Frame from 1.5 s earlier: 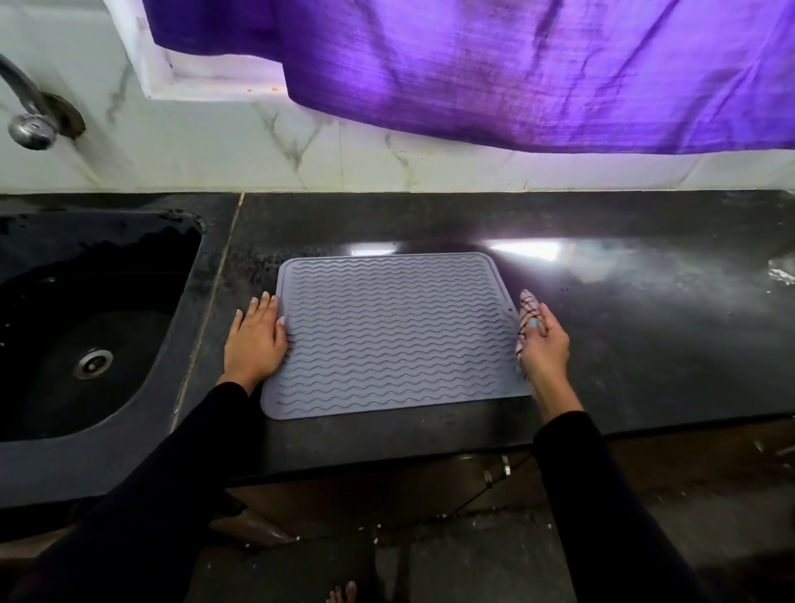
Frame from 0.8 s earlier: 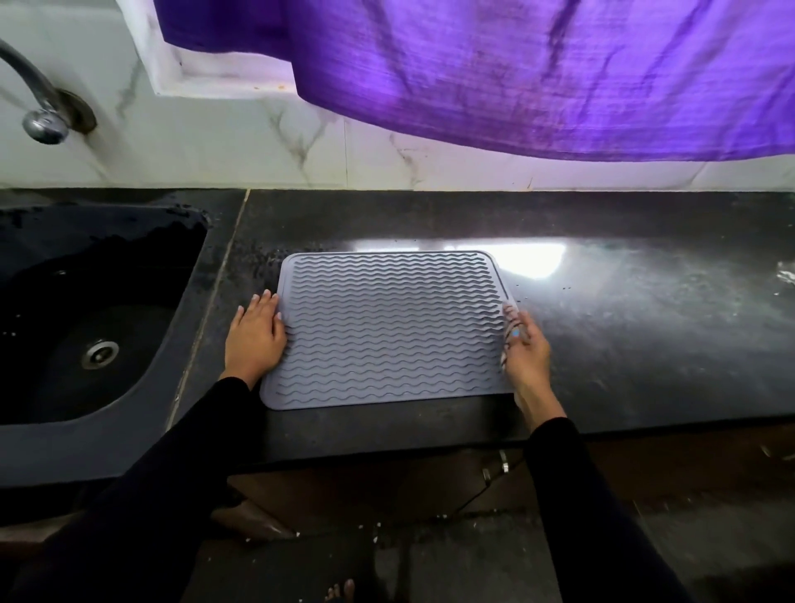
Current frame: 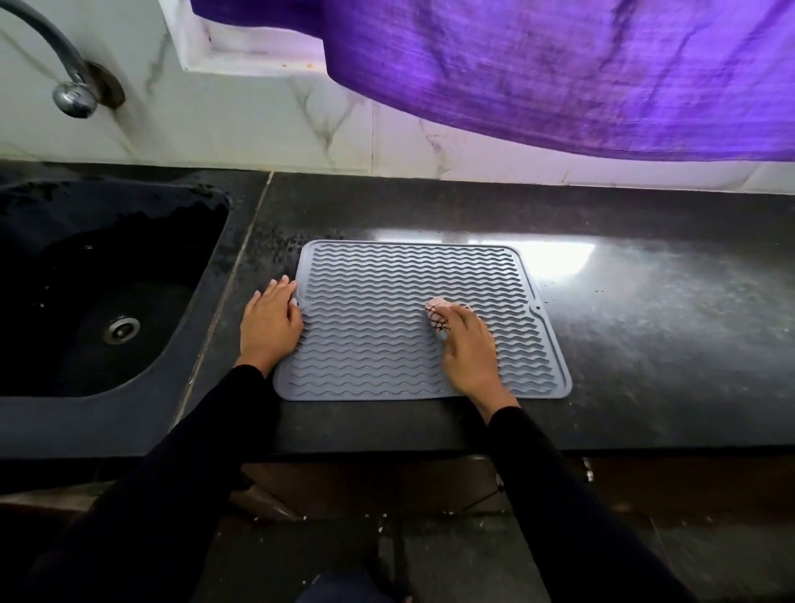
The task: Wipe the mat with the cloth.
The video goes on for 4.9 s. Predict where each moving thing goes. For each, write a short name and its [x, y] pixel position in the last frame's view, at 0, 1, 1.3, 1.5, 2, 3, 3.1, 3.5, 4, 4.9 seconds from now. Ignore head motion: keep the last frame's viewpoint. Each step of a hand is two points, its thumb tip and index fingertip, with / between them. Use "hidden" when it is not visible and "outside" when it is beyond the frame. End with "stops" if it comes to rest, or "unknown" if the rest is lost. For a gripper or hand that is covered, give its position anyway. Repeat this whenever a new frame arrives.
pink checkered cloth: [440, 317] [413, 335] [367, 332] [366, 330] [395, 326] [380, 316] [382, 303] [311, 321] [354, 267] [392, 244]
left hand: [292, 303]/[291, 281] [292, 304]/[290, 281] [293, 311]/[289, 286] [293, 311]/[290, 286] [292, 312]/[289, 286] [291, 313]/[289, 287] [290, 312]/[290, 289] [288, 297]/[285, 275] [299, 289]/[295, 269] [302, 293]/[300, 268]
right hand: [447, 336]/[440, 302] [413, 320]/[411, 300] [368, 349]/[369, 306] [365, 356]/[370, 311] [396, 312]/[385, 293] [389, 300]/[369, 294] [389, 292]/[374, 281] [314, 342]/[318, 314] [354, 268]/[353, 245] [393, 239]/[390, 226]

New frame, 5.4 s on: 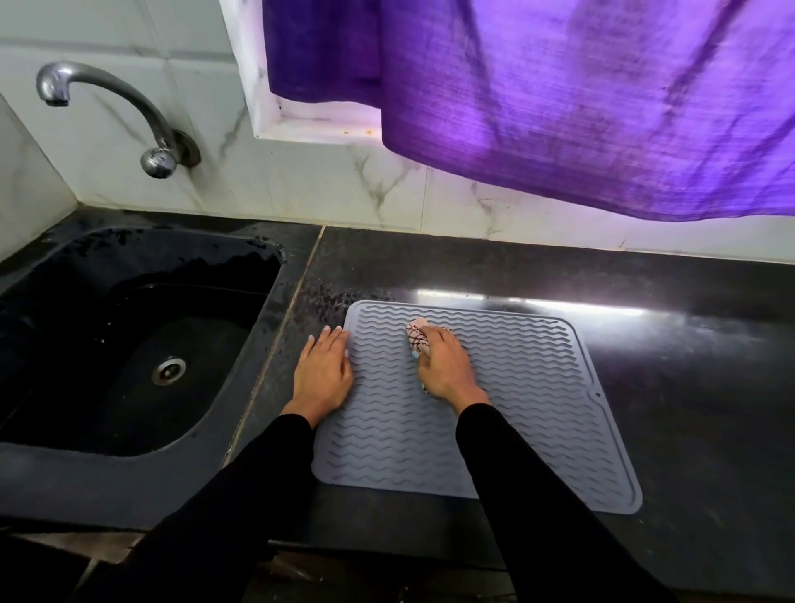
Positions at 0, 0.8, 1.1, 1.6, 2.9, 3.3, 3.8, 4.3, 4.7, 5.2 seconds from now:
pink checkered cloth: [419, 338] [484, 335] [487, 341] [518, 346] [474, 357] [498, 363] [378, 367] [380, 373] [365, 388] [371, 396]
left hand: [346, 351]/[342, 330] [347, 355]/[339, 326] [345, 355]/[338, 325] [347, 342]/[341, 314] [344, 343]/[341, 317] [343, 344]/[342, 317] [339, 348]/[342, 321] [340, 351]/[342, 326] [338, 365]/[339, 337] [329, 379]/[336, 349]
right hand: [420, 353]/[424, 326] [479, 350]/[493, 319] [480, 343]/[482, 319] [512, 359]/[525, 333] [473, 372]/[481, 338] [497, 341]/[484, 329] [385, 383]/[379, 352] [386, 372]/[374, 355] [366, 403]/[363, 373] [369, 392]/[351, 376]

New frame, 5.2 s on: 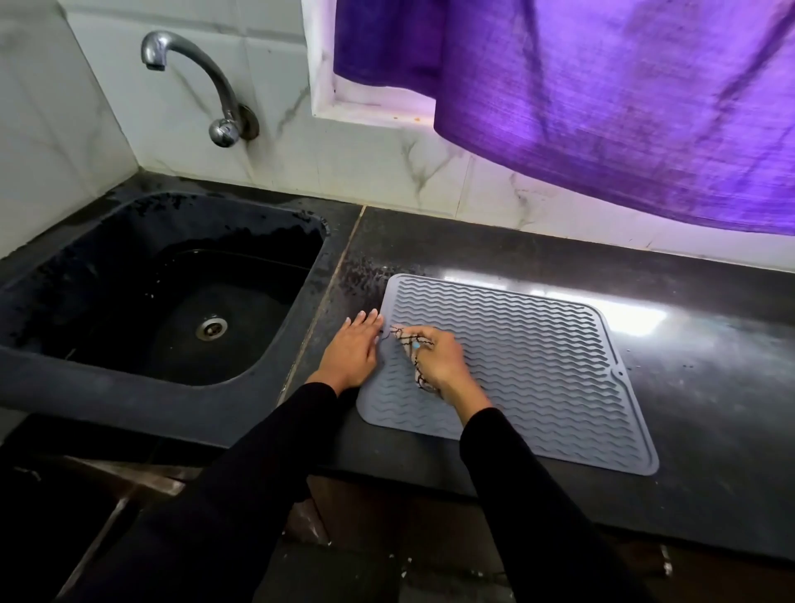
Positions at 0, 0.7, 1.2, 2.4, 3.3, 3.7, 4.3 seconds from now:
pink checkered cloth: [414, 353] [387, 368] [436, 362] [522, 357] [467, 341] [424, 340] [512, 337]
left hand: [372, 337]/[379, 312] [367, 345]/[377, 319] [375, 346]/[374, 324] [387, 325]/[373, 304] stops
right hand: [412, 348]/[396, 334] [396, 387]/[372, 370] [442, 391]/[424, 356] [525, 342]/[509, 327] [465, 327]/[457, 313] [425, 360]/[429, 325] [512, 323]/[516, 307]

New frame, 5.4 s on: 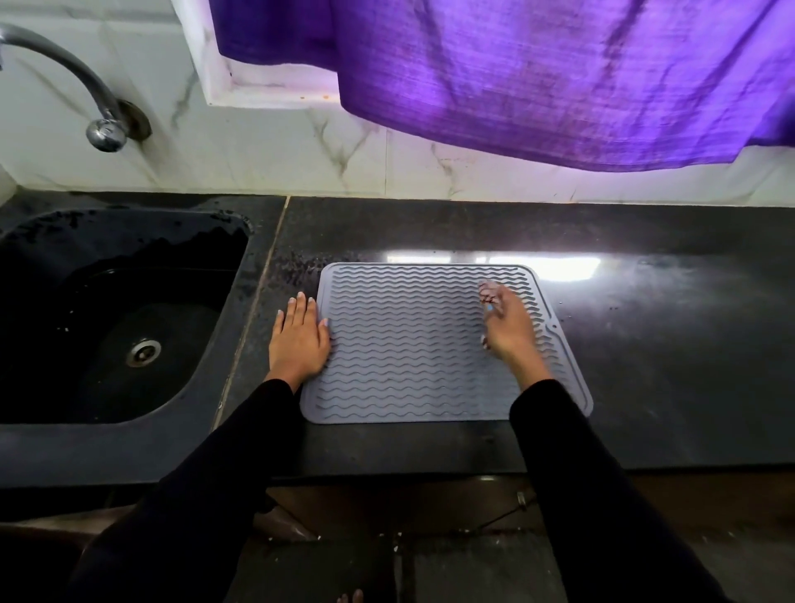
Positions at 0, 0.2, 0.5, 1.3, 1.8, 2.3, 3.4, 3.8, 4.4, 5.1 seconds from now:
pink checkered cloth: [489, 306] [470, 321] [476, 330] [517, 314] [512, 283] [534, 280] [434, 277] [445, 279] [395, 286] [439, 287]
right hand: [485, 303]/[481, 289] [467, 343]/[477, 306] [474, 322]/[474, 304] [517, 304]/[509, 298] [503, 296]/[522, 277] [532, 256]/[520, 258] [435, 291]/[441, 266] [442, 270]/[439, 260] [404, 297]/[397, 276] [448, 304]/[439, 282]

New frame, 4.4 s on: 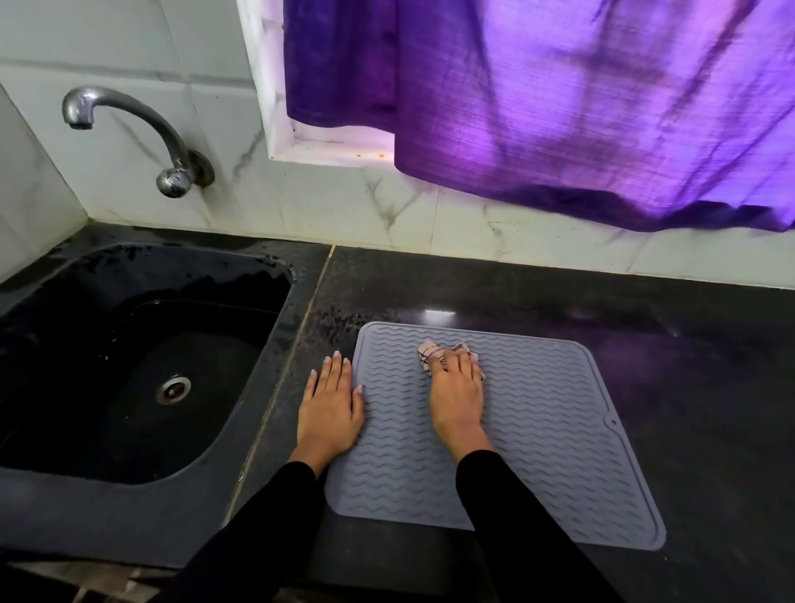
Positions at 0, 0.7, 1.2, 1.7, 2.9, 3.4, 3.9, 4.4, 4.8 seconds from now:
pink checkered cloth: [436, 356] [483, 362] [522, 368] [524, 362] [583, 359] [547, 392] [592, 394] [484, 399] [518, 396]
right hand: [446, 370]/[439, 345] [493, 383]/[483, 355] [518, 357]/[505, 336] [531, 387]/[528, 353] [579, 340]/[570, 335] [550, 427]/[551, 378] [600, 370]/[585, 362] [476, 417]/[500, 387] [513, 379]/[506, 364]

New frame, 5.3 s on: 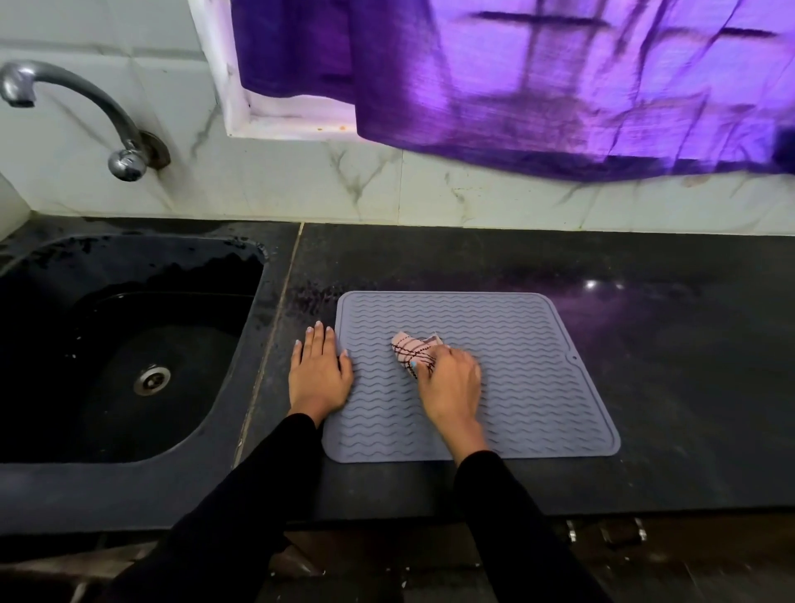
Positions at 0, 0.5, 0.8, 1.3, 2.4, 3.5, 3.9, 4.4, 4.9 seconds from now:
pink checkered cloth: [415, 353] [436, 374] [440, 375] [437, 358] [423, 359] [419, 351] [470, 340] [450, 353] [513, 328]
left hand: [344, 351]/[326, 327] [343, 351]/[326, 327] [344, 352]/[326, 328] [343, 352]/[326, 328] [405, 335]/[396, 346] [354, 353]/[336, 328] [347, 360]/[336, 330] [343, 359]/[329, 334] [342, 359]/[329, 334]
right hand: [419, 358]/[437, 342] [443, 360]/[452, 366] [455, 373]/[474, 359] [413, 377]/[436, 345] [415, 370]/[415, 345] [423, 378]/[421, 340] [469, 358]/[454, 328] [450, 381]/[456, 339] [501, 349]/[516, 309]

